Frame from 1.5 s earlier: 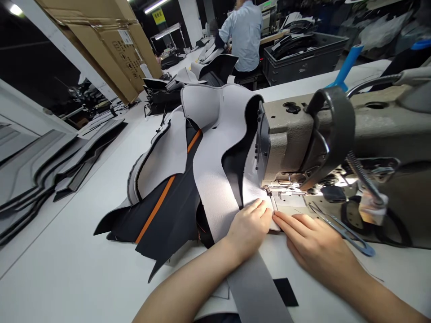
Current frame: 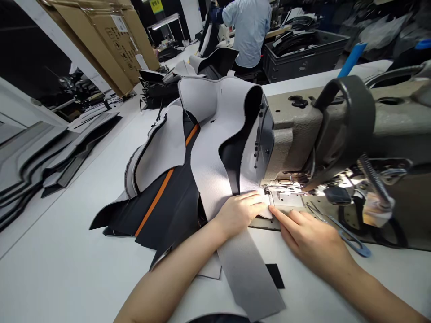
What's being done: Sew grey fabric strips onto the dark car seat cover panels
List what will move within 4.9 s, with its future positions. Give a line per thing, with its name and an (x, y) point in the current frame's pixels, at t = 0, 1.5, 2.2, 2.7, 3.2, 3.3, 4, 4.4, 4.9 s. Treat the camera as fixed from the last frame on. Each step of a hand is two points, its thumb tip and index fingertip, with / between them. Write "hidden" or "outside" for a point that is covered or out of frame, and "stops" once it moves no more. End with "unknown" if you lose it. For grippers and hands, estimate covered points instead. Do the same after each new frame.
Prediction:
black and grey car seat cover with orange stripe: (197, 170) (199, 167) (199, 165) (199, 163) (199, 161) (200, 159) (199, 159) (196, 158) (190, 160)
left hand: (262, 210)/(267, 207) (260, 202)/(265, 200) (259, 198)/(265, 196) (260, 196)/(265, 196) unknown
right hand: (286, 222)/(273, 208) (281, 219)/(270, 205) (281, 218)/(270, 202) (280, 217)/(269, 201) (281, 219)/(269, 203) (281, 220)/(269, 203) (278, 220)/(269, 206) (276, 225)/(268, 215) (278, 237)/(266, 227)

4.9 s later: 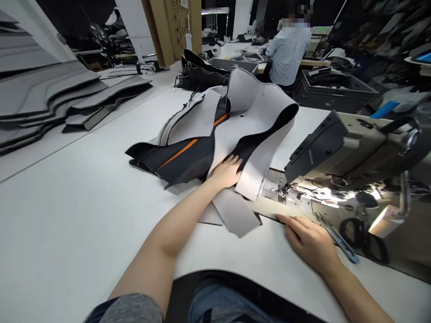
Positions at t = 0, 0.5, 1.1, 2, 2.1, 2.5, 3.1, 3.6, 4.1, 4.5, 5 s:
black and grey car seat cover with orange stripe: (222, 144) (208, 154) (219, 156) (222, 159) (220, 159) (222, 158) (220, 158) (218, 159) (218, 158) (217, 158) (202, 145)
left hand: (241, 172)/(242, 161) (226, 205)/(236, 186) (234, 197)/(238, 226) (219, 192)/(233, 200) (218, 194)/(235, 201) (218, 197)/(237, 202) (218, 188)/(227, 191) (227, 194)/(233, 208) (227, 197)/(232, 215) (227, 196)/(228, 218) (176, 178)/(178, 186)
right hand: (288, 225)/(278, 217) (242, 181)/(248, 204) (263, 199)/(252, 191) (255, 216)/(250, 205) (254, 215)/(246, 207) (255, 214)/(246, 209) (250, 216)/(248, 210) (240, 228)/(231, 228) (244, 232)/(231, 241) (240, 231)/(227, 239) (243, 213)/(234, 222)

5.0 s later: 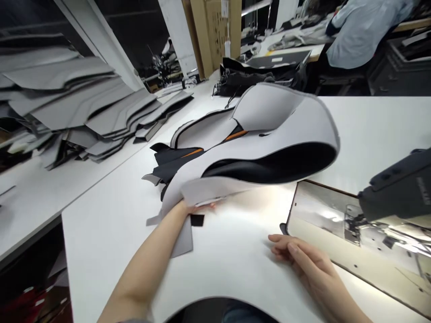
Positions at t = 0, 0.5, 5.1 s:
black and grey car seat cover with orange stripe: (239, 154) hidden (208, 196)
right hand: (289, 243)/(276, 249) (276, 264)/(266, 258) unknown

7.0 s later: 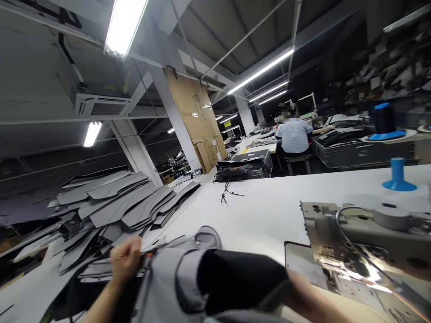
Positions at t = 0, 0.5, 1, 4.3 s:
black and grey car seat cover with orange stripe: (175, 283) (196, 238) (236, 242) (242, 252)
left hand: (140, 240)/(134, 257) (227, 194)/(218, 202) (282, 239)/(289, 242) unknown
right hand: (270, 272)/(269, 283) (279, 302)/(274, 306) (291, 271)/(290, 273) (265, 263)/(275, 239)

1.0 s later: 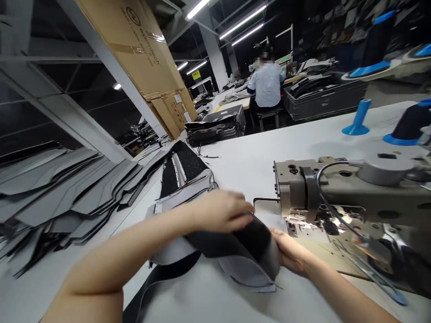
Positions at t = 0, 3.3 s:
black and grey car seat cover with orange stripe: (199, 224) (210, 226)
right hand: (257, 234)/(256, 235) (233, 230)/(243, 205)

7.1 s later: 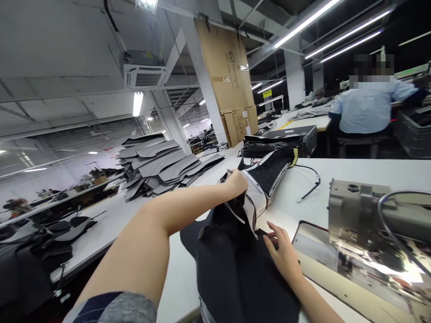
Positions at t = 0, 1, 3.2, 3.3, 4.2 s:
black and grey car seat cover with orange stripe: (242, 229) (246, 228) (239, 216) (242, 225) (247, 224)
right hand: (266, 236)/(267, 223) (266, 228)/(272, 245) unknown

